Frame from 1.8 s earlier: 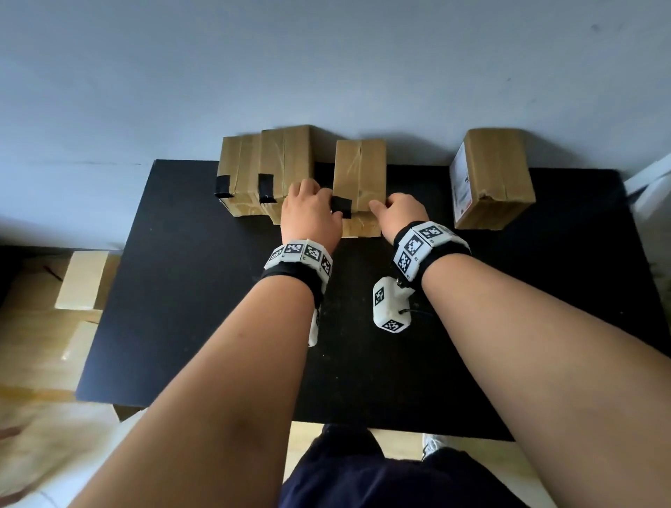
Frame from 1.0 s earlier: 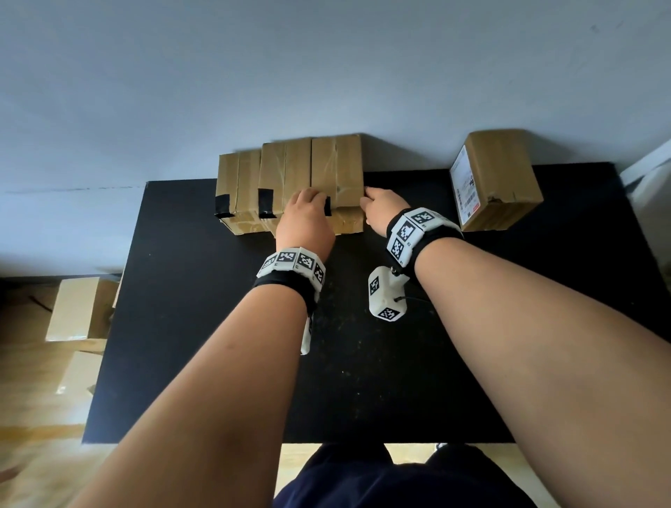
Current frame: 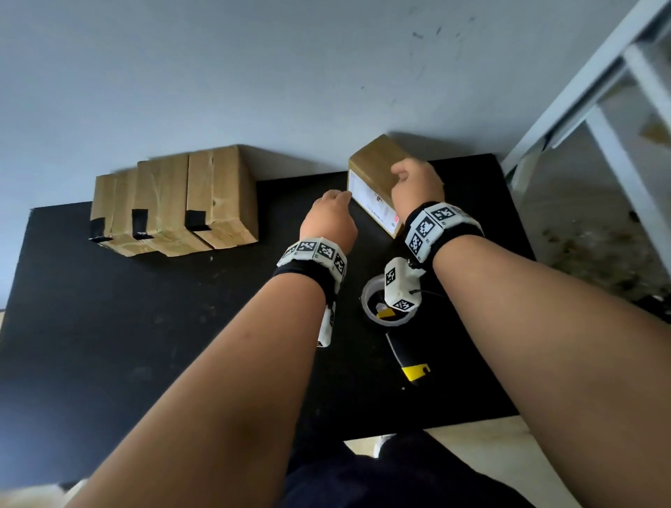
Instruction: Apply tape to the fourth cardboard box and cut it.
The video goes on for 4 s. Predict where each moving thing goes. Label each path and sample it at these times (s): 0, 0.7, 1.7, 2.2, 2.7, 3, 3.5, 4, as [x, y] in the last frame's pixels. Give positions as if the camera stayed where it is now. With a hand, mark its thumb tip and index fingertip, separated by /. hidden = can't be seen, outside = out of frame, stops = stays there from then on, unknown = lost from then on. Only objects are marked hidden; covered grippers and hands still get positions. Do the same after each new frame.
cardboard box with white label: [380, 182] [362, 198] [286, 286] [285, 288] [281, 292] [277, 295] [273, 307] [272, 311]
left hand: [339, 210]/[346, 189] [349, 223]/[354, 221] [268, 318]/[278, 294] [271, 325]/[287, 282] [273, 329]/[287, 282] [277, 325]/[285, 286] [288, 322]/[285, 293] [290, 325]/[284, 298]
right hand: [412, 181]/[395, 168] [393, 200]/[390, 199] [316, 292]/[337, 260] [298, 305]/[315, 304] [294, 319]/[305, 310] [310, 324]/[313, 304] [315, 298]/[310, 309] [311, 320]/[314, 301]

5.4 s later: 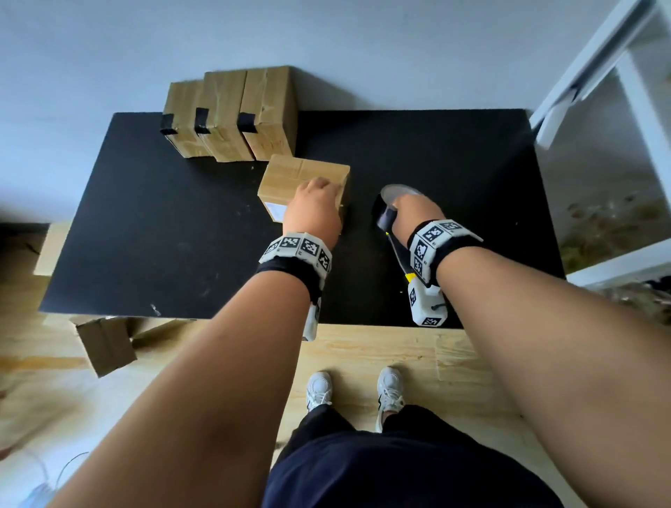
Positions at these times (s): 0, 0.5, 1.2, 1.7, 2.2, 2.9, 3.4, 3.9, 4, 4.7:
roll of black tape: [394, 205] [399, 187] [404, 215] [410, 237] [387, 256] [365, 216] [358, 207] stops
left hand: [323, 206]/[336, 180] [370, 176]/[372, 173] [376, 188]/[378, 188] [373, 206]/[376, 205] [346, 228]/[347, 229] [330, 202]/[311, 178] [327, 191]/[315, 187] [329, 196]/[318, 194] [331, 196]/[317, 195] [331, 196]/[340, 184]
right hand: [396, 218]/[396, 213] [407, 185]/[404, 190] [392, 193]/[402, 199] [390, 214]/[407, 224] [362, 231]/[382, 242] [349, 202]/[361, 208] [338, 195]/[361, 199] [339, 196]/[361, 200] [339, 197]/[362, 202] [352, 195]/[364, 207]

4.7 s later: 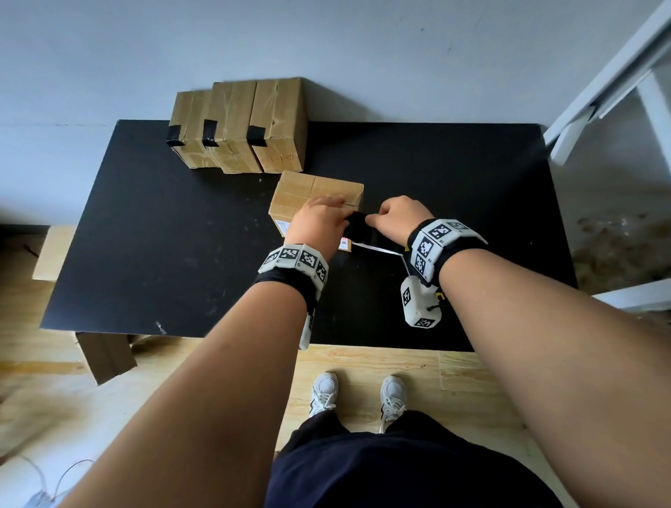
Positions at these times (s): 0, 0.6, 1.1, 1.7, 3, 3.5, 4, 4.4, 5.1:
cardboard box with white label: [313, 204] [307, 214] [309, 217] [310, 223] [307, 223] [307, 223] [309, 222] [310, 224] [314, 226]
roll of black tape: [377, 234] [367, 228] [401, 232] stops
yellow and black utility knife: [438, 295] [438, 295] [438, 295] [420, 254] [385, 262] [382, 264] [387, 268] [396, 284] [427, 238]
left hand: [345, 217]/[354, 204] [345, 222]/[347, 211] [346, 221]/[350, 210] [347, 222]/[348, 209] [345, 223]/[344, 210] [344, 220]/[343, 208] [345, 223]/[344, 209] [336, 233]/[346, 217] [345, 228]/[347, 213]
right hand: [366, 215]/[378, 226] [357, 211]/[368, 212] [422, 220]/[417, 213] [413, 264]/[428, 251] [371, 236]/[367, 207] [368, 238]/[361, 214] [374, 249]/[364, 217] [387, 267]/[368, 241] [418, 241]/[414, 200]

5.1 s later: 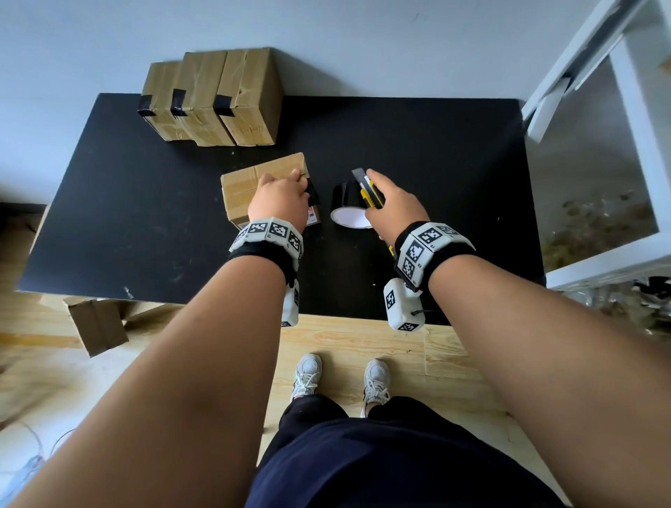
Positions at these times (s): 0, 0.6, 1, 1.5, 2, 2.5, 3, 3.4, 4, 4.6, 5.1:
cardboard box with white label: [265, 190] [266, 192] [263, 190] [262, 189] [251, 188] [238, 186] stops
yellow and black utility knife: [374, 202] [389, 225] [364, 233] stops
left hand: [302, 195]/[307, 182] [299, 186]/[303, 171] [289, 187]/[303, 172] [287, 186]/[297, 178] [278, 192]/[282, 173] [260, 181]/[271, 166] [262, 186]/[279, 166] [260, 186]/[279, 166] [264, 188]/[280, 166] [268, 186]/[281, 167] [272, 173]/[282, 171]
right hand: [372, 209]/[371, 168] [394, 241]/[397, 212] [387, 190]/[385, 178] [314, 187]/[314, 186] [310, 193]/[305, 179] [299, 191]/[299, 173] [293, 187]/[296, 186] [294, 188]/[297, 177] [298, 188]/[299, 184] [293, 188]/[295, 193] [291, 188]/[295, 182]

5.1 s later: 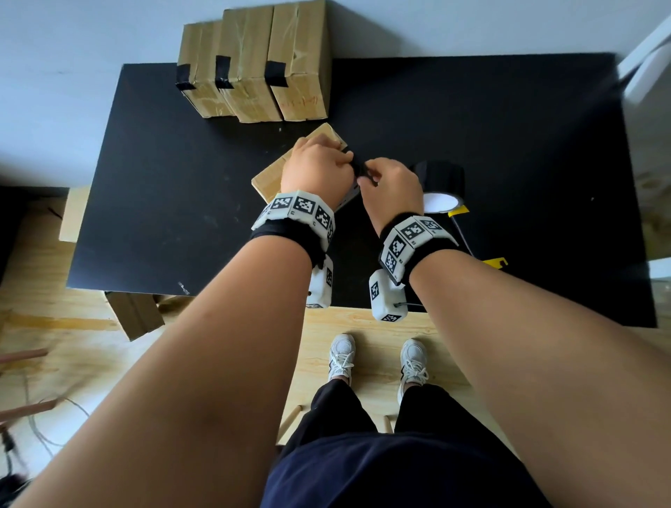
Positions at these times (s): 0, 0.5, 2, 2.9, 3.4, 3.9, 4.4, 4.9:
left hand: [346, 155]/[352, 152] [356, 152]/[351, 150] [361, 170]/[346, 161] [344, 170]/[349, 154] stops
right hand: [364, 172]/[366, 163] [368, 170]/[364, 172] [393, 179]/[380, 166] [371, 170]/[366, 160] [373, 167]/[365, 166] [360, 164]/[358, 156] [359, 171]/[359, 168] [355, 166]/[360, 160]

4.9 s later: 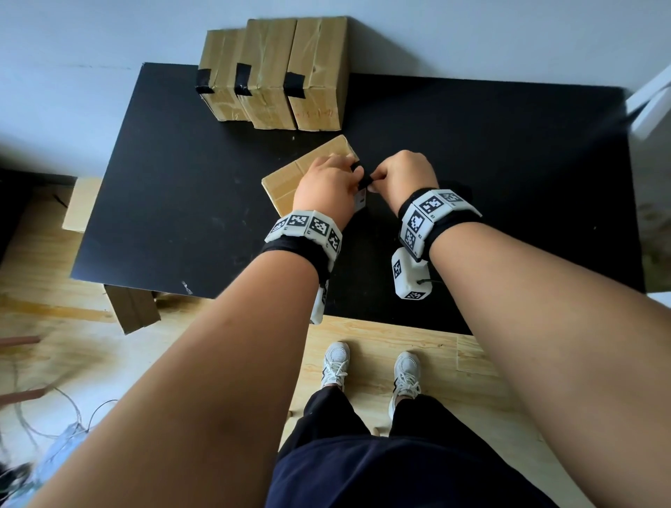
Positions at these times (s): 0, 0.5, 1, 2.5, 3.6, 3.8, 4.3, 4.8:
cardboard box with white label: [311, 179] [314, 178] [316, 176] [356, 167] stops
left hand: [353, 179]/[364, 160] [337, 194]/[359, 178] [320, 199]/[335, 190] [332, 193]/[332, 219] [338, 183]/[330, 210] [336, 187]/[335, 204] [335, 190]/[333, 194] [333, 191]/[333, 198]
right hand: [366, 180]/[371, 174] [396, 172]/[377, 129] [381, 168]/[370, 153] [367, 181]/[362, 168] [366, 180]/[359, 170] [364, 181]/[357, 170] [341, 204]/[360, 165] [355, 200]/[361, 165]

